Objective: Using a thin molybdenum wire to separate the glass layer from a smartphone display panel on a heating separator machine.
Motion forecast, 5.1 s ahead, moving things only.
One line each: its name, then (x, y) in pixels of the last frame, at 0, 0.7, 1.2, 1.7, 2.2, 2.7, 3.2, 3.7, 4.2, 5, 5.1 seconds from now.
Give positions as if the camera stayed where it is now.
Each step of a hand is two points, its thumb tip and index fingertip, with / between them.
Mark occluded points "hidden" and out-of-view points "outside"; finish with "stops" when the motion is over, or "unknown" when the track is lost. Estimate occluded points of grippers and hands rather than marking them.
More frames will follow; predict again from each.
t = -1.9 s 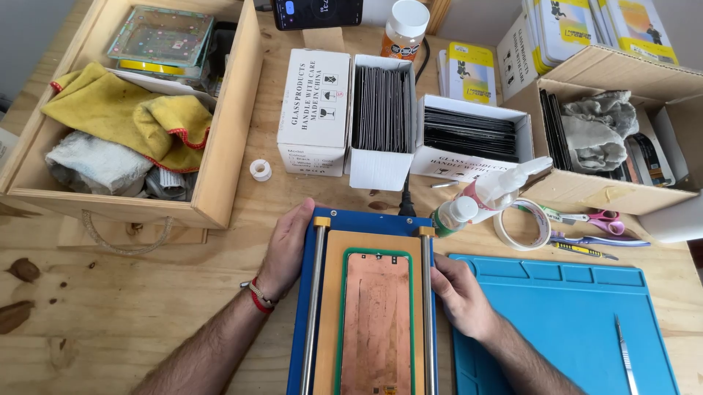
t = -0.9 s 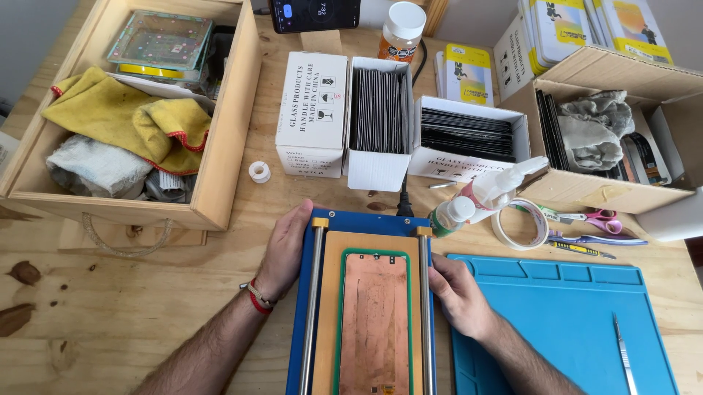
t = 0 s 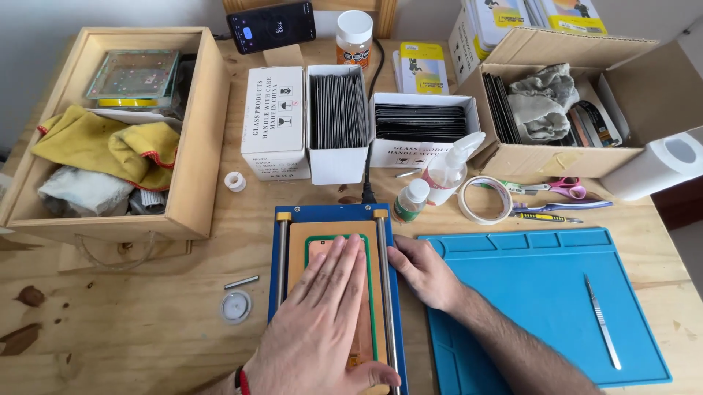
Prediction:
round clear plastic wire spool: (235, 306) (235, 306) (235, 306) (229, 303) (141, 314) (213, 278) (234, 272) (233, 265) (231, 263) (237, 268) (237, 269)
short silver metal rod (wire handle): (242, 282) (242, 282) (242, 282) (242, 282) (250, 277) hidden hidden hidden (510, 301) stops
left hand: (407, 384)/(364, 251) (416, 367)/(366, 249) (233, 278)/(223, 261) (258, 311)/(229, 286) (182, 309)/(167, 297) (246, 280)/(237, 263) (237, 259)/(254, 277) (256, 270)/(252, 250) (269, 252)/(257, 256) (275, 252)/(261, 259) (274, 254)/(262, 262)
right hand: (386, 250)/(390, 266) (385, 251)/(401, 269) (387, 249)/(401, 265) (356, 256)/(380, 278) (184, 309)/(125, 284) (375, 246)/(356, 239) (418, 237)/(417, 242) (443, 250)/(438, 248) (477, 260)/(470, 265) (471, 251)/(466, 254) (469, 251)/(464, 256)

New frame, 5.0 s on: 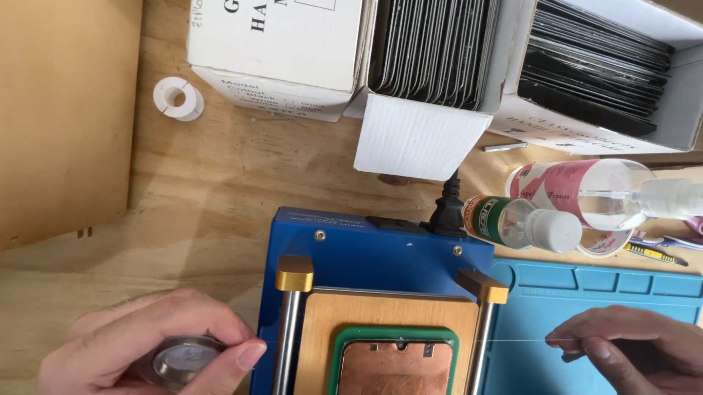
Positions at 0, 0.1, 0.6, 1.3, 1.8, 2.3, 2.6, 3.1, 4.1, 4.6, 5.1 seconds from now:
round clear plastic wire spool: (187, 361) (188, 358) (191, 353) (203, 358) (206, 360) (189, 356) (191, 356) (192, 356) (192, 356) (180, 359) (178, 364)
short silver metal rod (wire handle): (574, 355) (574, 357) (583, 371) hidden hidden hidden hidden hidden hidden hidden hidden
left hand: (272, 328)/(242, 344) (270, 329)/(243, 348) (279, 327)/(249, 349) (280, 331)/(254, 348) (280, 325)/(254, 348) (275, 335)/(238, 356) (274, 332)/(240, 356) (272, 324)/(244, 347) (284, 311)/(251, 334) (263, 321)/(229, 340) (261, 339)/(231, 360)
right hand: (593, 338)/(573, 330) (589, 338)/(568, 330) (602, 353)/(576, 343) (556, 340)/(549, 335) (565, 343)/(560, 342) (558, 348)/(552, 346) (558, 343)/(553, 343) (562, 347)/(557, 344) (542, 344)/(539, 349) (527, 351)/(530, 358) (520, 350)/(523, 360)

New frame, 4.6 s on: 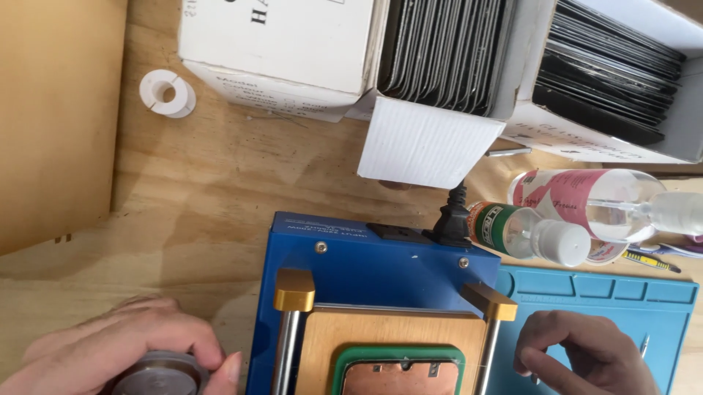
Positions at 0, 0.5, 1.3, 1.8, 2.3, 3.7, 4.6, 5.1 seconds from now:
round clear plastic wire spool: (157, 379) (155, 383) (184, 394) (174, 389) (157, 382) (167, 390) (186, 382) (231, 357)
left hand: (250, 334)/(213, 357) (248, 352)/(215, 377) (267, 374)/(234, 388) (258, 365)/(227, 381) (232, 368)/(202, 386) (248, 375)/(212, 389) (266, 364)/(224, 381) (301, 349)/(254, 361)
right hand: (523, 355)/(526, 361) (516, 354)/(519, 363) (517, 341)/(522, 352) (505, 356)/(523, 375) (512, 358)/(515, 369) (497, 359)/(497, 371) (497, 365)/(523, 378) (531, 305)/(523, 316)

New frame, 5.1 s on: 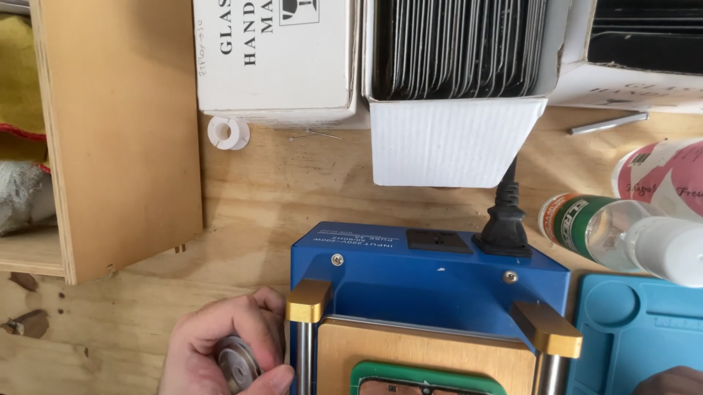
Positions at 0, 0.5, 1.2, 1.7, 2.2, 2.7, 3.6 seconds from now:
round clear plastic wire spool: (237, 364) (225, 362) outside (234, 394) outside outside outside
left hand: (295, 366)/(265, 370) (272, 369)/(266, 362) (248, 369)/(274, 372) (252, 366)/(273, 369) (260, 361)/(282, 367) (258, 368)/(276, 373) (258, 368)/(275, 377)
right hand: outside/(690, 349) (643, 394)/(629, 394) outside outside outside outside outside

